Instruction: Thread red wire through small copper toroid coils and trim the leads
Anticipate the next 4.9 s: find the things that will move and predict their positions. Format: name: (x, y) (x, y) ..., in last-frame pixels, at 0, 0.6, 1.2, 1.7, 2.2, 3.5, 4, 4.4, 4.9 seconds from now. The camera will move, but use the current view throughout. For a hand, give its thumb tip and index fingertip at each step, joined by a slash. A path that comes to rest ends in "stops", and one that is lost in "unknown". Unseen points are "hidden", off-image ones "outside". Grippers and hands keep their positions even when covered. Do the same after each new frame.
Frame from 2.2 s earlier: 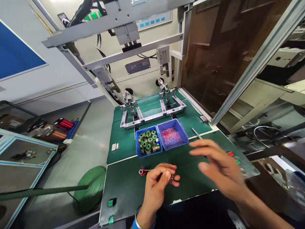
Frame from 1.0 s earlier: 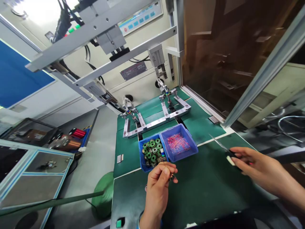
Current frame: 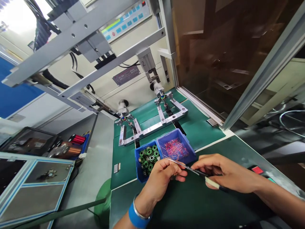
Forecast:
black-handled scissors: (198, 172) (206, 174) (222, 173) (225, 170) stops
red-wound toroid coil: (148, 201) (148, 201) (148, 201) (148, 201) (148, 201) (155, 228) (158, 228) outside outside
small blue and white plug: (145, 203) (145, 203) (145, 203) (145, 203) (145, 203) (167, 204) (155, 176) stops
left hand: (182, 166)/(182, 171) (158, 185)/(161, 191) unknown
right hand: (206, 182)/(195, 178) (209, 181)/(203, 174) (228, 184)/(225, 169) outside/(189, 220) (153, 214)/(152, 201) (160, 217)/(156, 215) outside/(147, 227) outside outside

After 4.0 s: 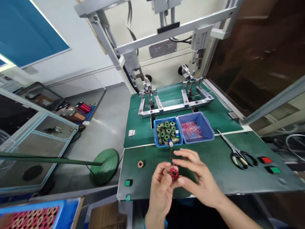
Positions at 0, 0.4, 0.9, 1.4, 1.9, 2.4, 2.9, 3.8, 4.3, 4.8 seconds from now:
black-handled scissors: (236, 151) (236, 151) (236, 151) (236, 151) (236, 151) (236, 149) (244, 146) (227, 135) (233, 138) (230, 149)
red-wound toroid coil: (174, 173) (183, 182) (190, 192) (198, 200) (194, 182) (191, 166) (192, 140) hidden hidden (153, 192)
left hand: (169, 173)/(169, 166) (181, 181)/(182, 174) (188, 196)/(191, 178) (205, 198)/(210, 204) (199, 191)/(204, 200) (194, 158)/(197, 163) (199, 127)/(198, 134) (209, 128)/(205, 133) (206, 137)/(205, 143) (148, 192)/(152, 186)
right hand: (179, 174)/(174, 163) (195, 178)/(188, 172) (197, 189)/(194, 196) (202, 187)/(201, 194) (197, 181)/(195, 183) (246, 154)/(243, 151) (253, 153)/(238, 145) (232, 136)/(220, 136) (240, 139)/(225, 140) (197, 180)/(191, 179)

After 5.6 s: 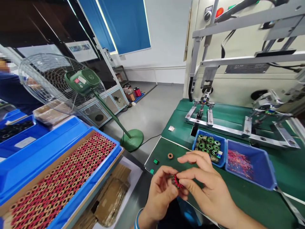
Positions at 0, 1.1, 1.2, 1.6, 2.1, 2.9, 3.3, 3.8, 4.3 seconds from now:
copper-wound toroid coil: (170, 156) (170, 156) (170, 156) (170, 156) (170, 156) (170, 156) (170, 156) (184, 174) (188, 186)
red-wound toroid coil: (177, 181) (195, 175) (195, 176) (196, 178) (199, 184) (190, 182) (168, 159) (174, 153) (174, 153)
left hand: (177, 189)/(177, 176) (190, 186)/(186, 173) (190, 188)/(186, 173) (192, 191)/(184, 172) (196, 199)/(189, 174) (190, 191)/(184, 169) (168, 161)/(165, 151) (189, 177)/(181, 154) (192, 186)/(193, 161)
right hand: (183, 176)/(180, 183) (203, 180)/(199, 183) (205, 179)/(198, 183) (206, 177)/(203, 183) (208, 185)/(203, 185) (212, 189)/(205, 186) (238, 199)/(231, 195) (199, 173)/(195, 167) (198, 177)/(201, 187)

